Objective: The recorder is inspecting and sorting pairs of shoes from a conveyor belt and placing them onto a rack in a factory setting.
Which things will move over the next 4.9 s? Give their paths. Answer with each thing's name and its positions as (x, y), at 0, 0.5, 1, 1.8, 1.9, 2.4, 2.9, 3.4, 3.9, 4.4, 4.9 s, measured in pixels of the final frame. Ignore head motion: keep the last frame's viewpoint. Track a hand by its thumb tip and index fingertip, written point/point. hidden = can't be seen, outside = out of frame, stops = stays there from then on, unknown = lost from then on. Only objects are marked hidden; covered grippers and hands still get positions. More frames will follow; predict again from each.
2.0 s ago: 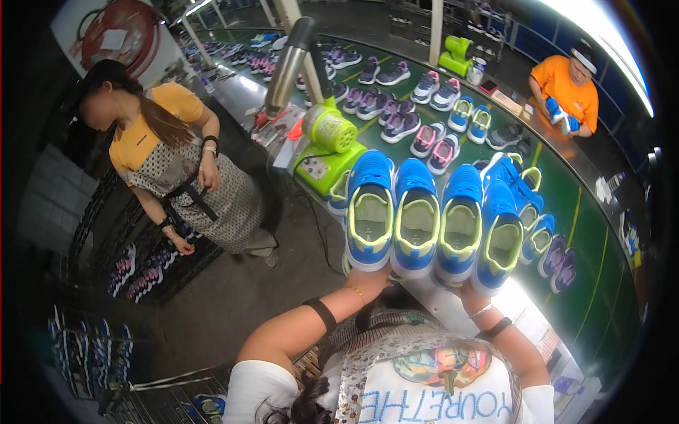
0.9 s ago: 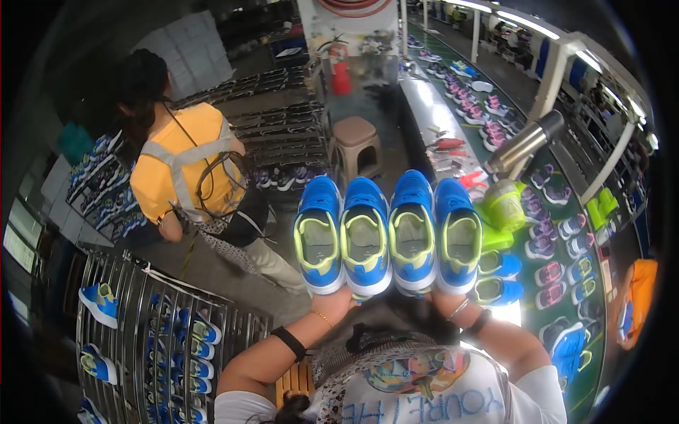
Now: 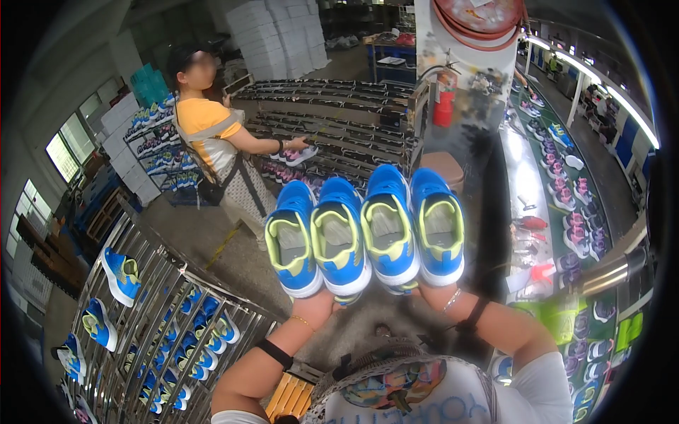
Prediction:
stack of blue sneakers: (366, 233) (316, 183) (304, 144) (412, 128) (416, 130) (411, 132) (412, 141) stops
left hand: (345, 307)/(341, 273) (308, 253)/(298, 227) (281, 211)/(269, 193) (363, 171)/(363, 151) (365, 172)/(366, 151) (364, 171)/(364, 150) (367, 170)/(370, 152) (367, 169)/(371, 138) (376, 210)/(378, 193) (458, 232)/(463, 218) (465, 172)/(461, 152)
right hand: (407, 291)/(406, 263) (368, 228)/(371, 208) (353, 184)/(353, 171) (426, 183)/(443, 170) (427, 184)/(445, 171) (422, 188)/(442, 174) (421, 184)/(445, 175) (425, 182)/(442, 156) (462, 249)/(473, 239) (492, 389)/(499, 386) (526, 360)/(531, 355)

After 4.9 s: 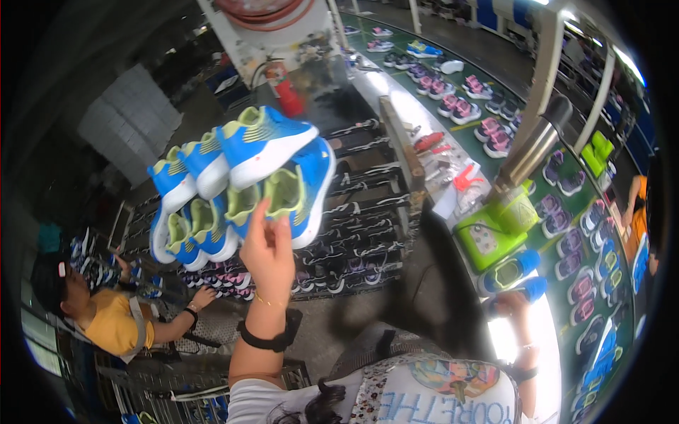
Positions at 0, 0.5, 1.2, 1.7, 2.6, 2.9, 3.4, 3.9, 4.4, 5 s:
blue sneaker with lime lining: (599, 355) (599, 355) (603, 351) (598, 342) (499, 299) stops
blue sneaker with lime lining: hidden hidden hidden (598, 369) (510, 336) stops
pair of blue sneakers: hidden hidden hidden hidden hidden (593, 386) hidden (565, 372) (550, 361) (549, 361)
left hand: (283, 218)/(267, 199) (469, 272)/(473, 263) (598, 353)/(611, 341) (595, 350)/(604, 339) (573, 367)/(581, 360) (566, 408)/(577, 400) (572, 413)/(577, 405) (523, 403)/(533, 392) (514, 400)/(521, 385) (519, 397)/(528, 381)
right hand: (499, 306)/(502, 298) (508, 364)/(511, 359) (583, 390)/(590, 386) (596, 367)/(602, 369) unknown

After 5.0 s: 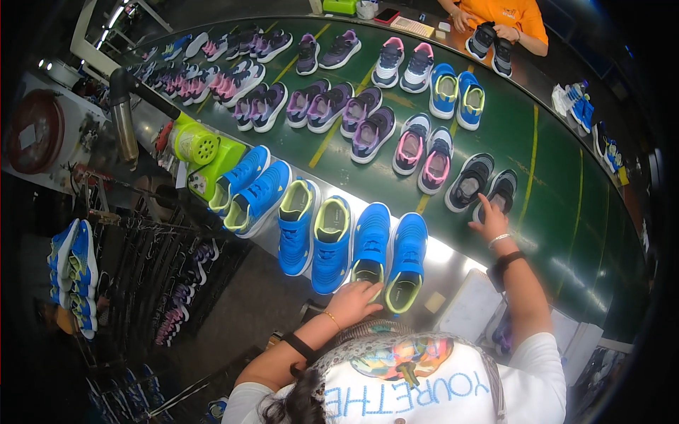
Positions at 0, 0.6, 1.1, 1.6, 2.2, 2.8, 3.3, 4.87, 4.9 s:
blue sneaker with lime lining: (297, 227) (297, 213) (316, 214) (307, 244) (298, 239) (305, 242) (234, 243) (290, 237) (288, 238)
blue sneaker with lime lining: (332, 244) (331, 241) (295, 263) (283, 224) (258, 229) (267, 228) hidden (265, 226) (265, 227)
pair of blue sneakers: (388, 258) (359, 256) stops
pair of black and grey sneakers: (483, 189) (469, 265) (455, 295) (444, 288) stops
pair of navy, white and pink sneakers: (423, 153) (423, 153) (423, 153) (423, 153) (423, 153) (423, 153) (423, 153) (445, 152) (445, 150)
left hand: (379, 310)/(381, 287) (320, 211)/(304, 199) (294, 238)/(302, 237) (272, 247)/(266, 232) (247, 260)/(253, 243) (273, 253)/(261, 243) (251, 261)/(246, 226) (309, 276)/(302, 256) (309, 275)/(302, 255)
right hand: (472, 226)/(481, 196) (460, 304)/(471, 289) (433, 314)/(442, 295) (351, 308)/(352, 288) (330, 260)/(332, 237) (336, 260)/(336, 240) (297, 271)/(296, 242) (446, 185)/(453, 158) (448, 184)/(455, 155)

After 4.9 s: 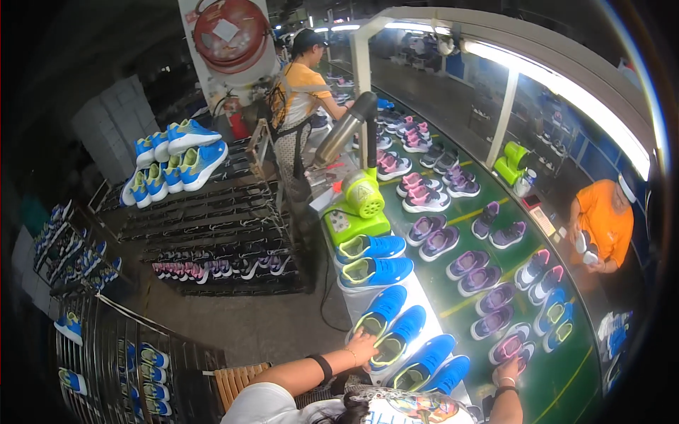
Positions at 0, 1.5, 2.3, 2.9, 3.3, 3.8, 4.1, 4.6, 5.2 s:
blue sneaker with lime lining: (398, 337) (252, 193) stops
blue sneaker with lime lining: (379, 314) (231, 200) stops
pair of blue sneakers: (432, 368) (432, 368) (433, 365) (366, 233) (368, 230) (364, 226) (365, 225) (358, 211) (358, 211)
pair of purple and black sneakers: outside outside outside outside outside outside outside (452, 380) (468, 372)
pair of black and grey sneakers: outside outside (463, 422) (421, 337) (447, 338) stops
pair of navy, white and pink sneakers: (512, 347) (397, 300) (404, 291) stops
left hand: (369, 370)/(375, 353) (307, 277)/(312, 269) (397, 397)/(406, 382) (335, 248)/(348, 239) (334, 235)/(352, 226) (346, 231)/(354, 223) (347, 238)/(355, 223) (410, 370)/(424, 357) (422, 353)/(437, 349)
right hand: (495, 371)/(514, 354) (358, 311)/(369, 306) outside (370, 358)/(382, 356) (399, 382)/(416, 373) outside outside (412, 402)/(428, 403) (448, 407)/(459, 397)

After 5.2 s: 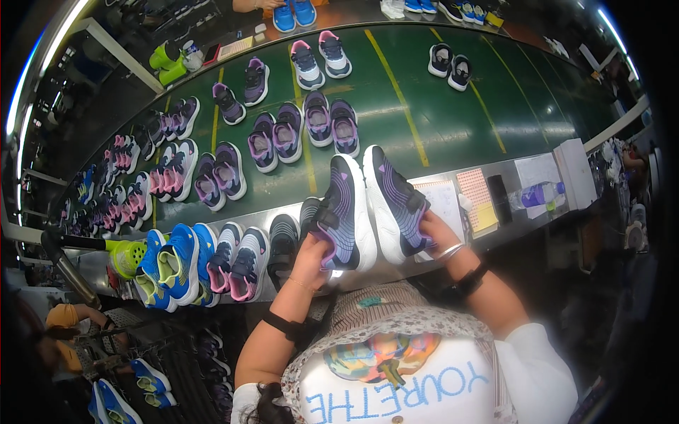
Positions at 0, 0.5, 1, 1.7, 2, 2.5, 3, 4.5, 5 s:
pair of purple and black sneakers: (371, 210) (321, 204) (295, 220) (282, 232) (285, 231) (299, 196) (356, 175) (454, 96) (454, 96)
purple and black sneaker: (317, 118) (317, 118) (317, 118) (317, 118) (317, 118) (317, 118) (317, 118) (288, 178) (272, 212)
purple and black sneaker: (344, 127) (344, 127) (344, 127) (344, 127) (344, 127) (344, 127) (344, 127) (355, 170) (351, 198)
left hand: (330, 244)/(332, 222) (226, 226)/(267, 192) (229, 214)/(269, 200) (213, 225)/(271, 208) (220, 226)/(282, 202) (234, 203)/(275, 175) (308, 174)/(335, 174) (259, 180)/(298, 169) (258, 202)/(270, 176)
right hand: (413, 223)/(405, 205) (417, 189)/(372, 179) (373, 187)/(338, 188) (357, 208)/(324, 192) (363, 210)/(323, 198) (364, 178)/(357, 166) (381, 219)/(382, 197) (385, 166)/(343, 172) (375, 192)/(366, 169)

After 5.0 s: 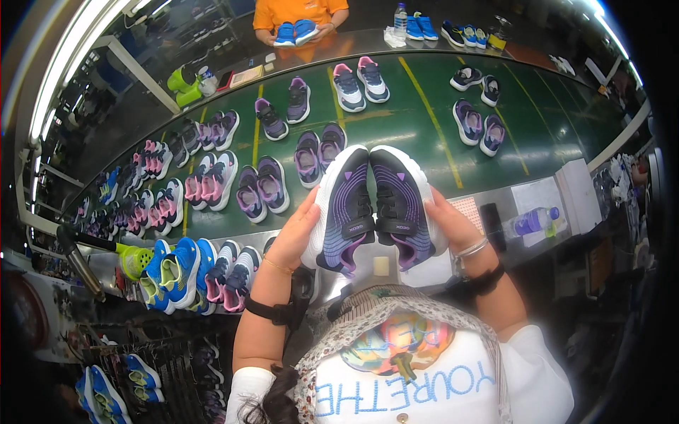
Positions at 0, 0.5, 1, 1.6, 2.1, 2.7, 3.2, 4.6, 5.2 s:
purple and black sneaker: (342, 209) (333, 210) (345, 263) (360, 230) (360, 230) (360, 230) (360, 230) (360, 230) hidden
purple and black sneaker: (404, 207) (397, 207) (384, 224) (349, 270) (296, 286) (296, 288) (290, 290) (265, 288) (254, 290)
small beige eraser block: (381, 266) (381, 266) (381, 266) (381, 266) (381, 266) (381, 266) (381, 266) (338, 243) (252, 246)
left hand: (320, 203)/(329, 183) (310, 206)/(316, 186) (336, 261)/(332, 239) (318, 200)/(330, 208) (264, 238)/(276, 244) (269, 241)/(281, 243) (263, 227)/(277, 238) (222, 230)/(240, 238) (241, 231)/(252, 239)
right hand: (426, 200)/(415, 183) (420, 203)/(410, 183) (409, 216)/(390, 205) (377, 260)/(360, 251) (391, 310)/(384, 315) (378, 317)/(374, 318) (372, 289)/(370, 280) (331, 252)/(333, 238) (245, 258)/(251, 234)

